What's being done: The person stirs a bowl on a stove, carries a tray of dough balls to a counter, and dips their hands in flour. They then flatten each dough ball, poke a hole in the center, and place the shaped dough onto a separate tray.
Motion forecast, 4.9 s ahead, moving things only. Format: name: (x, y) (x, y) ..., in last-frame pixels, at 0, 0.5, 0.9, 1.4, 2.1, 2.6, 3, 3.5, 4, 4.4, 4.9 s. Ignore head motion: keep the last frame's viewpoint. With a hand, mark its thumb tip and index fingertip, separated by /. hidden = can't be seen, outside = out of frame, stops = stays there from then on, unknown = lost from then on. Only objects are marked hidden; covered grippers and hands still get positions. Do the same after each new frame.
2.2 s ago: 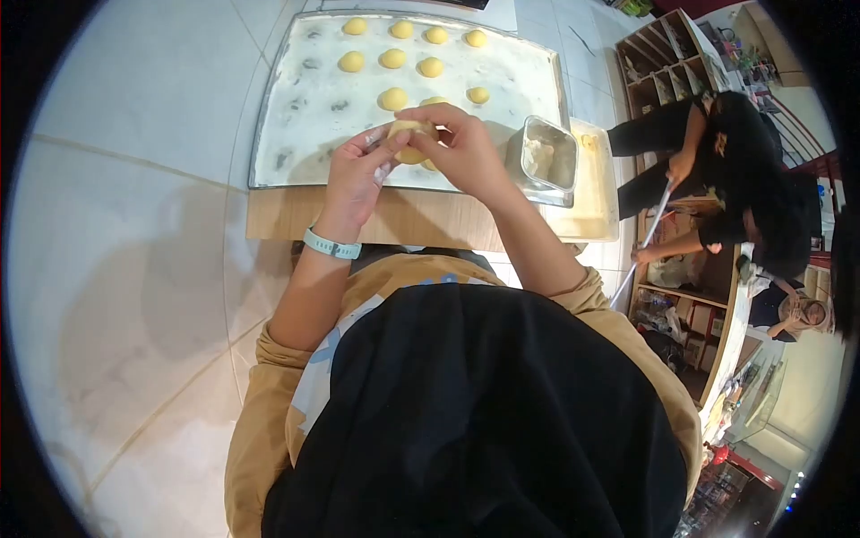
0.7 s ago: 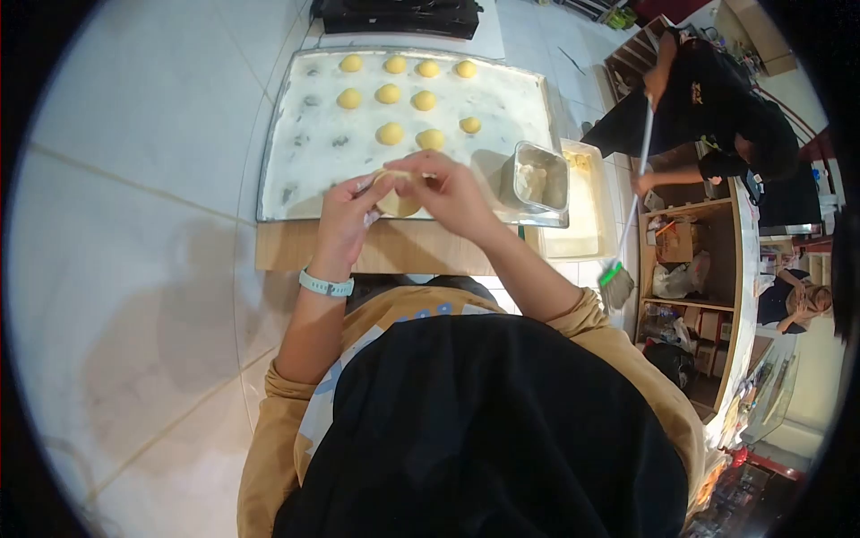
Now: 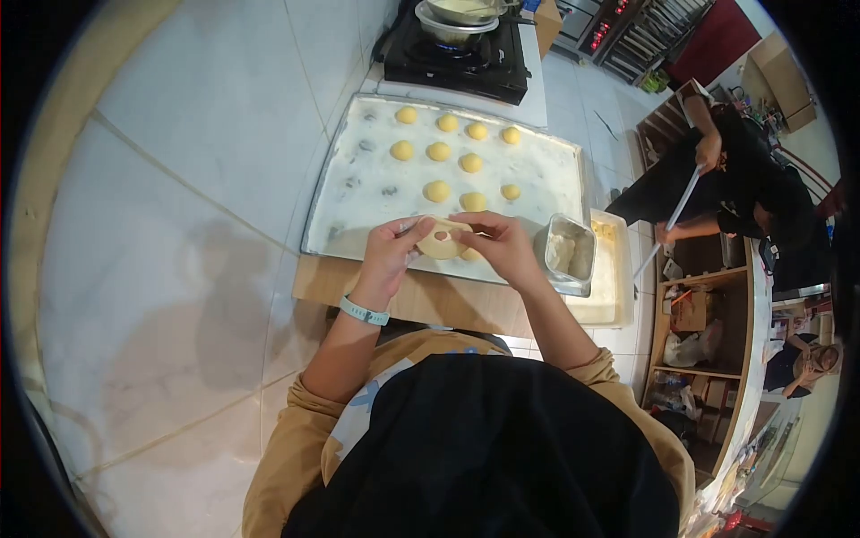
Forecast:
yellow dough ring: (441, 238) (449, 241) (452, 244) (455, 252) (619, 259) (576, 264) (573, 250) (577, 250) (577, 249) (576, 249) (591, 243)
left hand: (428, 216)/(434, 216) (442, 219)/(447, 217) (444, 219)/(447, 224) (459, 228)/(460, 234) (483, 189)/(489, 191) (477, 198)/(476, 203) (470, 211)/(470, 215) (468, 211)/(469, 215) (454, 220)/(456, 223) (455, 224)/(458, 227) (461, 209)/(463, 210)
right hand: (459, 230)/(451, 215) (460, 230)/(452, 214) (468, 233)/(459, 220) (471, 238)/(466, 219) (634, 254)/(626, 246) (589, 257)/(586, 256) (581, 245)/(582, 243) (586, 262)/(592, 244) (583, 259)/(596, 240) (580, 260)/(592, 240) (606, 213)/(599, 210)

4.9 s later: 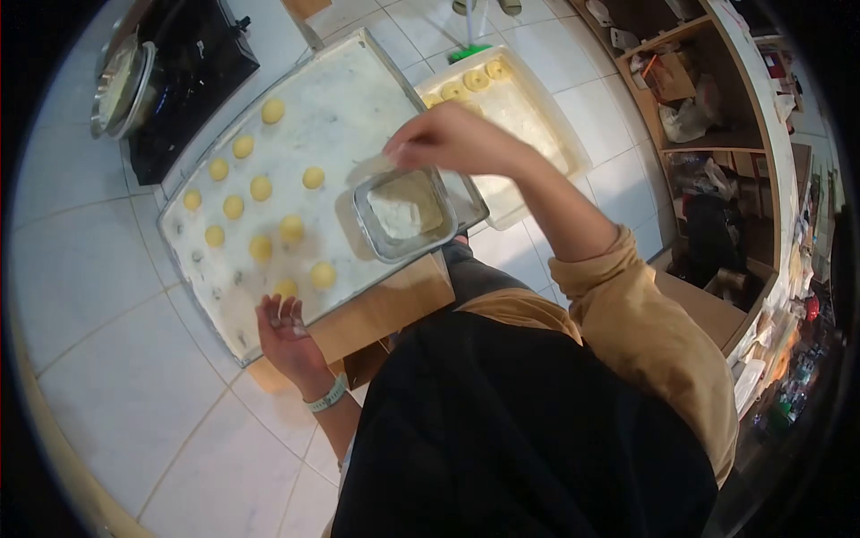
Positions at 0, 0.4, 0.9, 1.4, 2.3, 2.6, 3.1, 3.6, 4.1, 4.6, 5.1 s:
yellow dough ball: (215, 235) (215, 235) (215, 235) (213, 239) (215, 237) (215, 238) (218, 236) (237, 308) (260, 289) (259, 272) (274, 270)
left hand: (257, 311)/(266, 293) (242, 339)/(249, 321) (235, 326)/(254, 304) (229, 379)/(238, 347) (236, 370)/(242, 345) (239, 368)/(245, 345) (241, 364)/(245, 344) (235, 344)/(245, 323) (257, 296)/(264, 285) (244, 265)/(255, 248) (273, 271)/(269, 251)
right hand: (401, 146)/(395, 140) (395, 208)/(396, 204) (271, 329)/(271, 307) (216, 263)/(203, 230) (220, 233)/(201, 219) (223, 226)/(217, 231) (226, 235)/(220, 228) (237, 317)/(242, 293) (284, 306)/(270, 285) (288, 287)/(265, 262) (279, 265)/(255, 241)

